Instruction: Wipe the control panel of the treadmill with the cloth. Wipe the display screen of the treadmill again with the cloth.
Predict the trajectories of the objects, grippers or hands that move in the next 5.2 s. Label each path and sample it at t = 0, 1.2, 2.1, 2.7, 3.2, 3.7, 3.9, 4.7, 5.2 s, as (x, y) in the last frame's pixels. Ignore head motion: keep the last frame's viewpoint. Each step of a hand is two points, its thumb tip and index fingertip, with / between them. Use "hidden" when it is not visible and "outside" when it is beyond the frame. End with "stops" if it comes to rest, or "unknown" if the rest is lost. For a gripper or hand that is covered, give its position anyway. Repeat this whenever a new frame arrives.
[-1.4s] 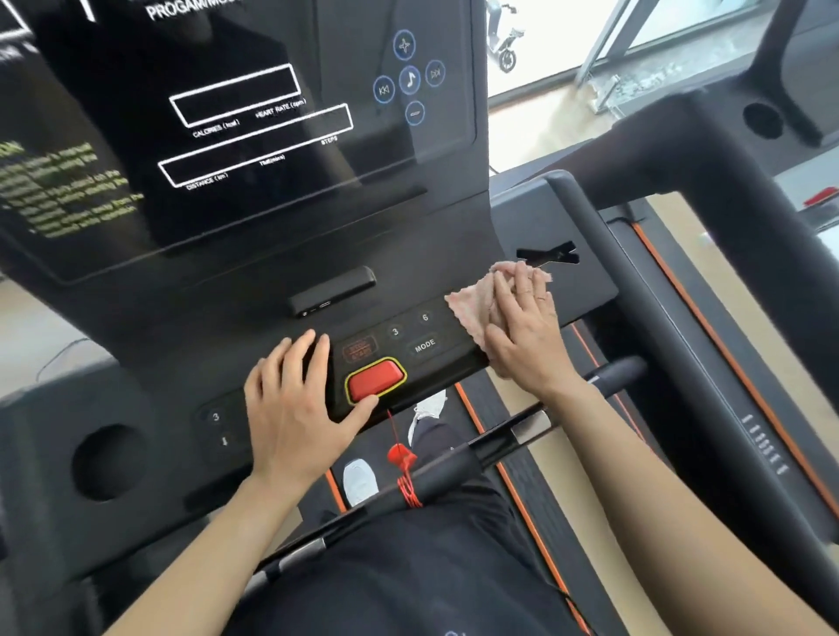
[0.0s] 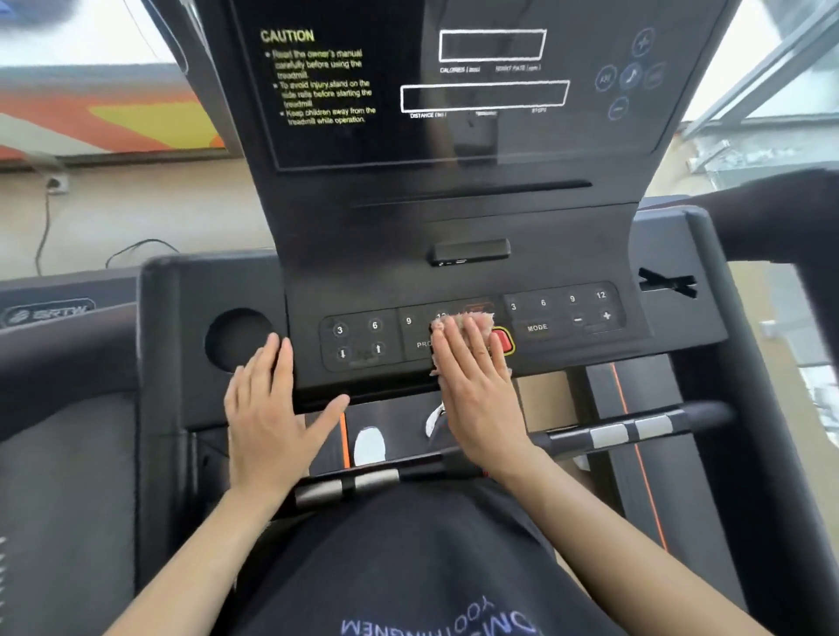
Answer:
pink cleaning cloth: (465, 333) (381, 608) outside outside outside outside outside outside outside
left hand: (339, 395)/(282, 346) (390, 616)/(357, 583) outside outside outside unknown
right hand: (451, 371)/(445, 325) (381, 602)/(381, 597) outside outside outside outside outside unknown

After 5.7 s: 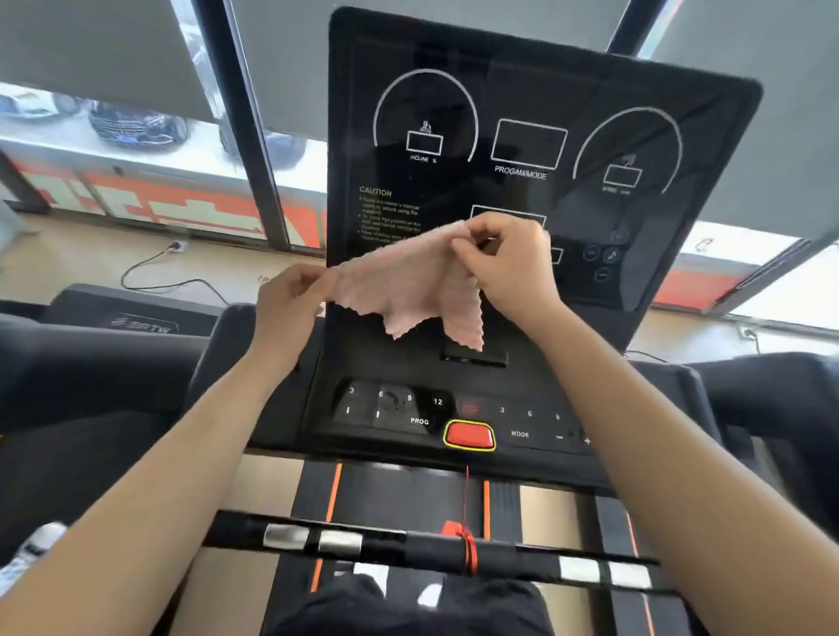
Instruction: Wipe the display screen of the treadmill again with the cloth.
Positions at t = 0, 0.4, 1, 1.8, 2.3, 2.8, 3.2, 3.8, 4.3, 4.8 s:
pink cleaning cloth: (413, 282) (377, 253) (376, 253) (406, 85) (431, 251) (508, 96) (498, 196) (508, 213) (589, 145) (579, 270)
left hand: (331, 275)/(335, 275) (317, 247)/(317, 251) (315, 263)/(318, 261) (337, 280)/(325, 264) (349, 288)/(326, 268) (349, 289)/(329, 268) (391, 319)/(374, 287) (419, 339)/(416, 302) (427, 346)/(414, 305) (477, 356)/(479, 312)
right hand: (459, 240)/(455, 240) (391, 214)/(386, 176) (371, 277)/(337, 254) (379, 126)/(386, 43) (416, 283)/(404, 243) (472, 112)/(500, 47) (465, 211)/(482, 165) (476, 229)/(492, 183) (551, 147)/(595, 102) (542, 268)/(585, 234)

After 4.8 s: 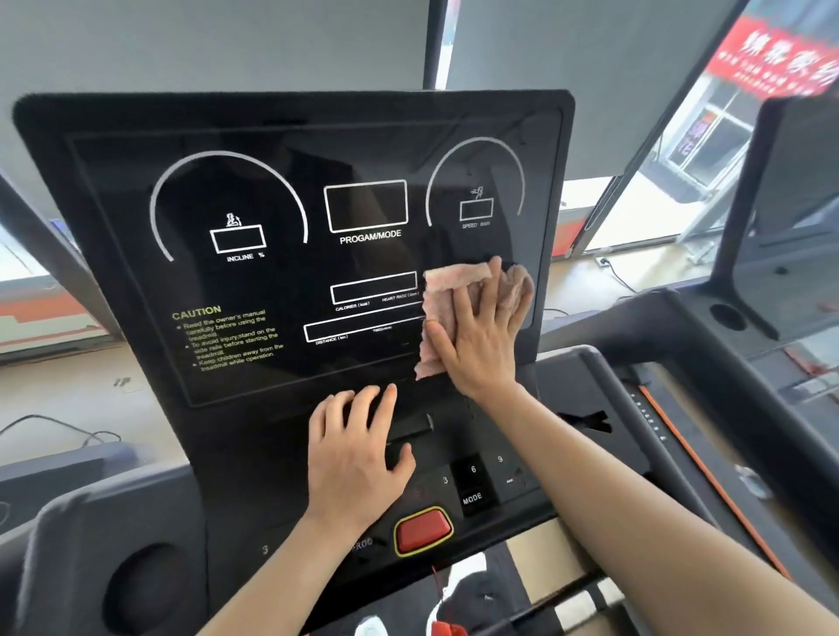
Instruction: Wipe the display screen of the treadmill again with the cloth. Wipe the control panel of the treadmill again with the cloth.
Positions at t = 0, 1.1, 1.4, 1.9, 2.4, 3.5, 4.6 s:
pink cleaning cloth: (469, 308) (513, 352) (517, 366) (534, 385) (485, 377) (478, 406) (326, 445)
left hand: (400, 442)/(384, 390) (393, 439)/(382, 389) (434, 432)/(436, 392) (522, 397)/(559, 359) (458, 395)/(491, 360) (456, 420)/(499, 391) (300, 463)/(315, 427)
right hand: (433, 318)/(462, 268) (494, 354)/(519, 314) (538, 380)/(530, 336) (567, 386)/(559, 344) (523, 423)/(522, 389) (512, 434)/(516, 400) (513, 438)/(516, 400)

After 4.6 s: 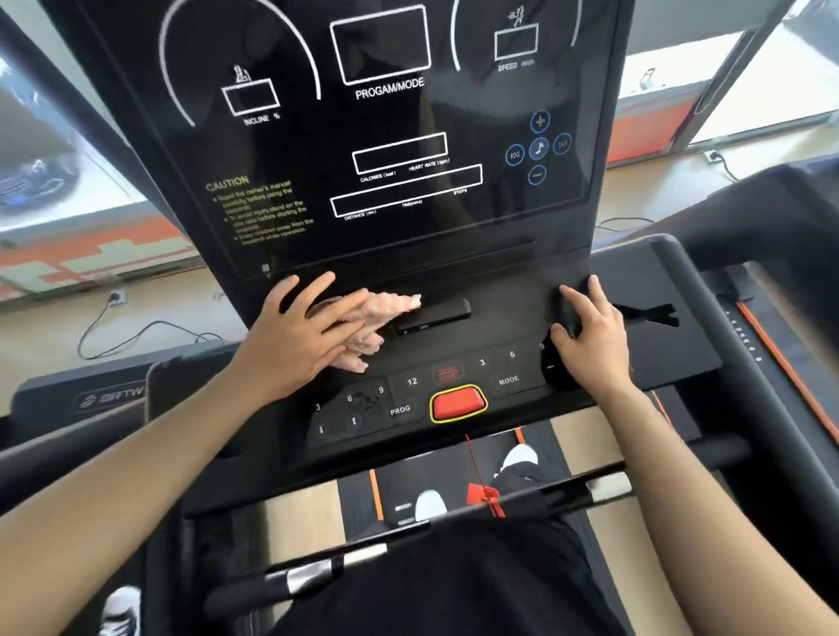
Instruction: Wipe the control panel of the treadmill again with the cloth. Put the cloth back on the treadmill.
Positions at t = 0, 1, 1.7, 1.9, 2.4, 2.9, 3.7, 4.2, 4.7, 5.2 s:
pink cleaning cloth: (364, 325) (428, 331) (579, 329) (568, 333) (588, 361) (500, 381) (343, 411) (323, 445) (407, 440) outside
left hand: (341, 340)/(354, 309) (421, 367)/(428, 341) (557, 363)/(582, 333) (513, 386)/(494, 337) (490, 411)/(458, 354) (401, 435)/(377, 388) (317, 491)/(271, 453) (333, 479)/(306, 445) (414, 457)/(414, 436) outside
right hand: (557, 329)/(564, 290) (567, 344)/(570, 311) (620, 371)/(621, 327) (584, 357)/(573, 314) (553, 398)/(579, 348) (471, 431)/(478, 373) (330, 476)/(317, 421) (364, 460)/(324, 437) (531, 520)/(510, 498) outside

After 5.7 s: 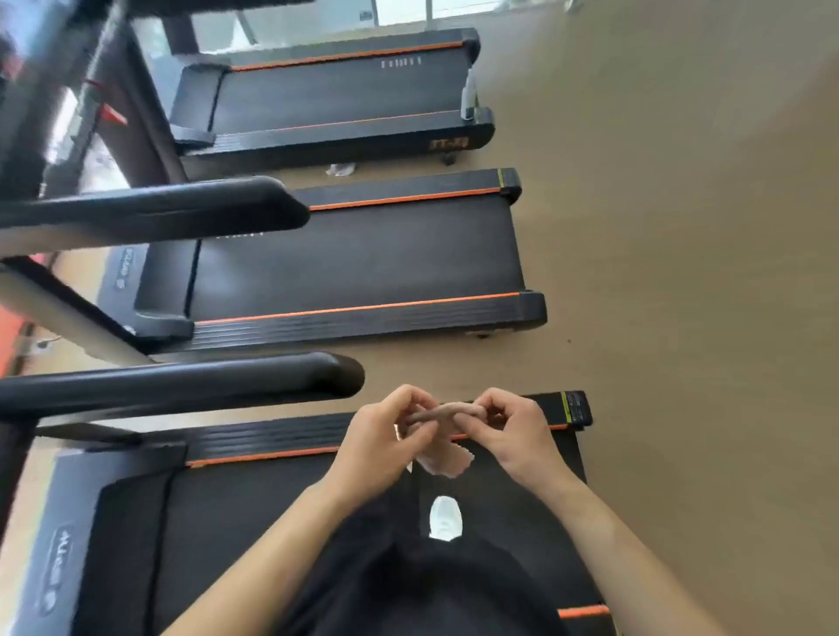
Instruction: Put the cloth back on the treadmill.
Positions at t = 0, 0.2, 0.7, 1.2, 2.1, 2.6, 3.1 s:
pink cleaning cloth: (443, 435) (509, 392) (743, 355) outside (762, 107) (662, 32) (547, 7)
left hand: (431, 427)/(433, 418) (483, 394)/(499, 383) (691, 335)/(704, 339) (836, 285)/outside (741, 98)/(729, 110) (641, 37)/(643, 41) (528, 19)/(530, 18)
right hand: (454, 421)/(471, 429) (536, 391)/(555, 402) (801, 368)/(810, 377) outside (798, 99)/(796, 101) (680, 21)/(684, 21) outside

